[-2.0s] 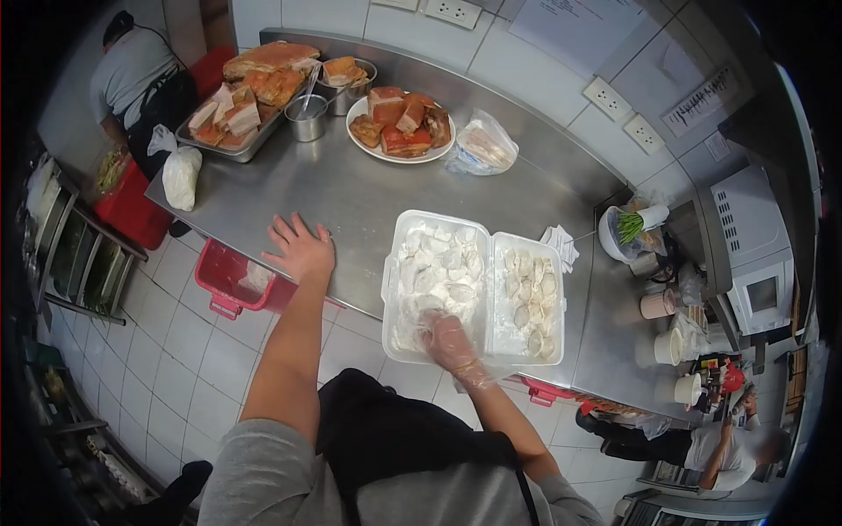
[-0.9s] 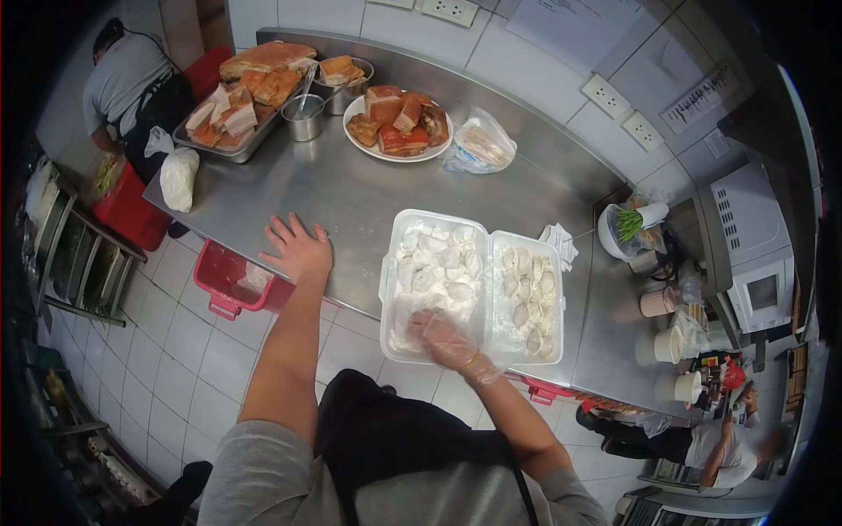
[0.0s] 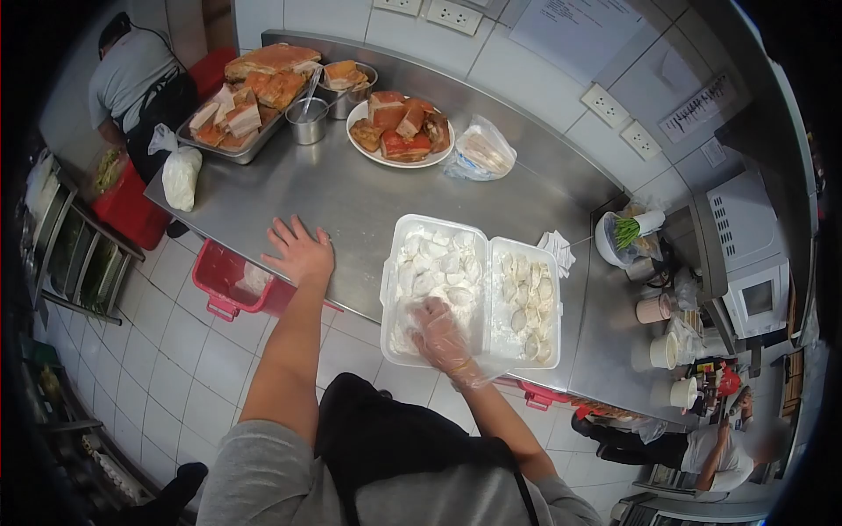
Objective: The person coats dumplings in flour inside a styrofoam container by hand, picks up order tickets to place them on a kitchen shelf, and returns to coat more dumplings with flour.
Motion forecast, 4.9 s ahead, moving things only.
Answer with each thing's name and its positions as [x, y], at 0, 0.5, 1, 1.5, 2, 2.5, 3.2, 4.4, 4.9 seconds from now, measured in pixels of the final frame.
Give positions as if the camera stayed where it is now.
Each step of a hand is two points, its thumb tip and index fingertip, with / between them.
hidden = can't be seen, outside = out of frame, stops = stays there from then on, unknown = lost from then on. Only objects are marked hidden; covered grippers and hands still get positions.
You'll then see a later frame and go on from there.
flour-coated dumpling: [421, 310] [460, 295] [460, 295] [460, 295] [460, 295] [460, 295] [460, 295] [460, 295] hidden
flour-coated dumpling: hidden hidden hidden hidden hidden [526, 311] [442, 318] [415, 318] [435, 308]
right hand: [411, 335]/[414, 309] [487, 272]/[499, 248] [550, 459]/[545, 464] [513, 515]/[508, 516] [531, 339]/[537, 335] [521, 323]/[521, 308] [437, 344]/[436, 337] [412, 338]/[405, 320] [433, 327]/[429, 311]

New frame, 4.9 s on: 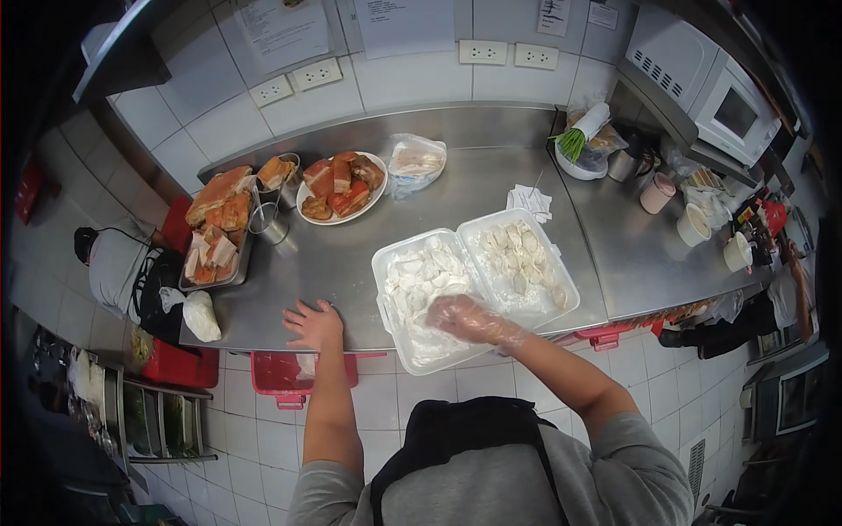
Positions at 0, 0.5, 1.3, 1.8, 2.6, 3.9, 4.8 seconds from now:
flour-coated dumpling: [434, 313] [452, 285] [441, 280] [428, 309] [437, 318] [435, 324] [435, 300]
right hand: [437, 330]/[428, 318] [456, 299]/[455, 286] [441, 295]/[432, 279] [433, 324]/[418, 314] [445, 334]/[426, 323] [449, 341]/[453, 318] [439, 312]/[430, 305]

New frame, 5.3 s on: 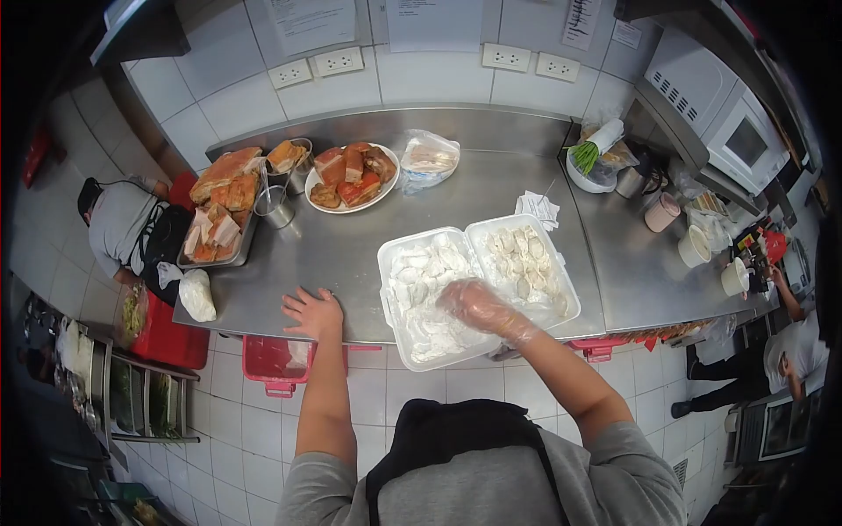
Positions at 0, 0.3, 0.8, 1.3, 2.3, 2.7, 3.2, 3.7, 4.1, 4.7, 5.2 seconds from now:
flour-coated dumpling: [447, 300] [441, 319] [451, 318] [434, 312] hidden hidden hidden hidden hidden hidden hidden
flour-coated dumpling: hidden [559, 304] [559, 304] [559, 304] [552, 294] [549, 286] [442, 305] [442, 310] [447, 293] [442, 323] [416, 325]
right hand: [449, 316]/[440, 305] [436, 332]/[433, 317] [446, 334]/[449, 317] [431, 332]/[422, 311] [546, 306]/[557, 285] [538, 297]/[542, 272] [416, 345]/[411, 337] [445, 349]/[439, 333] [445, 314]/[438, 293] [440, 344]/[438, 316] [427, 347]/[408, 328]

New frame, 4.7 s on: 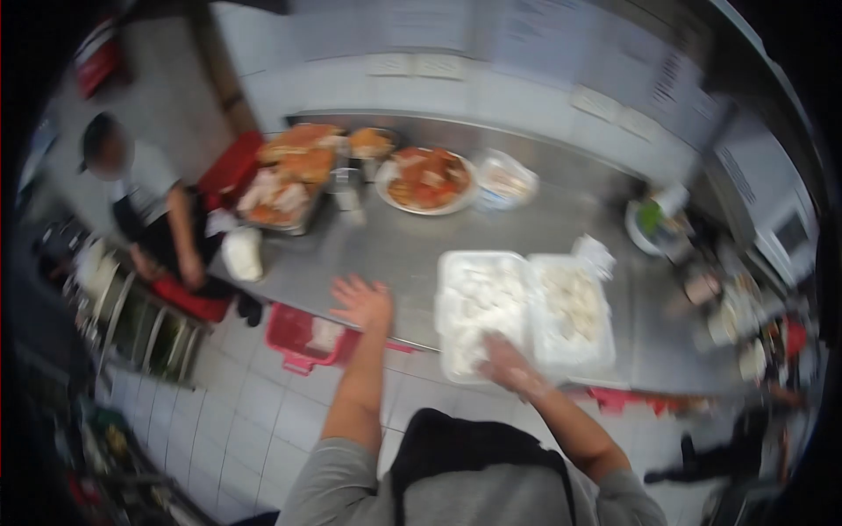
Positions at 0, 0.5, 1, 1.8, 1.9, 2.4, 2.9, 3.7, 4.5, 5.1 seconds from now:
flour-coated dumpling: [487, 342] [464, 338] [464, 345] [469, 345] [474, 339] [490, 328] [494, 321] [471, 328] [502, 334] [478, 325]
right hand: [480, 362]/[484, 335] [469, 361]/[456, 339] [470, 366]/[458, 350] [467, 365]/[461, 357] [471, 352]/[469, 347] [491, 340]/[483, 324] [495, 341]/[492, 319] [472, 351]/[465, 336] [497, 356]/[493, 337] [474, 349]/[468, 332]

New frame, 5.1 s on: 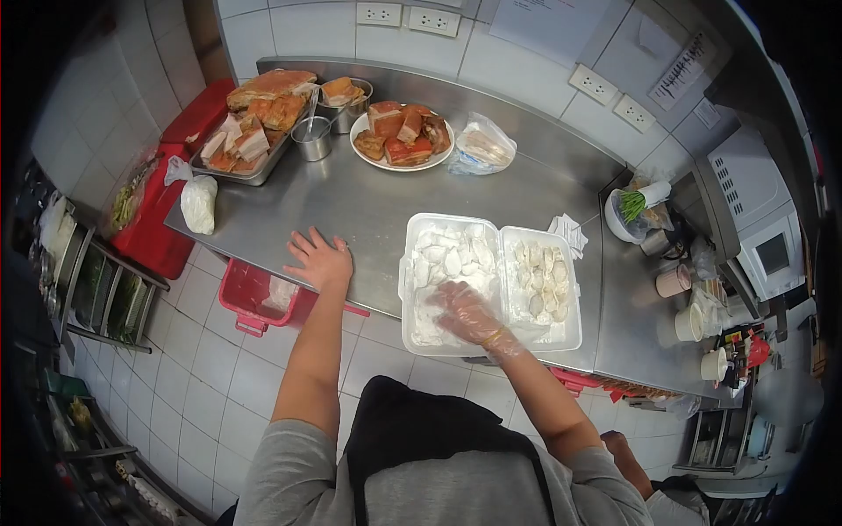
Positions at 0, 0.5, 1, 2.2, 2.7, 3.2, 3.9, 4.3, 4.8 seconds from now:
flour-coated dumpling: [443, 295] [455, 294] [465, 287] hidden hidden [450, 288] [471, 265] hidden hidden
right hand: [438, 320]/[433, 301] [450, 314]/[447, 297] [458, 308]/[459, 280] unknown

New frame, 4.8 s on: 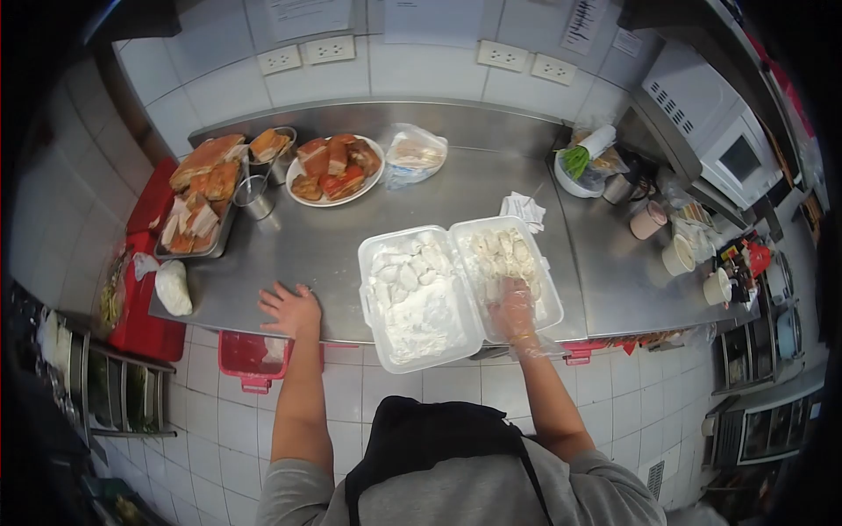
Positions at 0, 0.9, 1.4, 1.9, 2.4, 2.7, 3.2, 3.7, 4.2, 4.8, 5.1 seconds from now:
flour-coated dumpling: [513, 285] [431, 300] [407, 315] [420, 307] [436, 318] [427, 326] [412, 311] [427, 329] [419, 319] [416, 325] [409, 331]
right hand: [494, 302]/[504, 283] [432, 313]/[423, 293] [410, 331]/[400, 314] [420, 325]/[412, 314] [429, 336]/[432, 307] [417, 338]/[426, 326] [408, 324]/[402, 309] [433, 343]/[423, 339] [417, 330]/[412, 314] [416, 339]/[412, 324] [409, 342]/[403, 323]

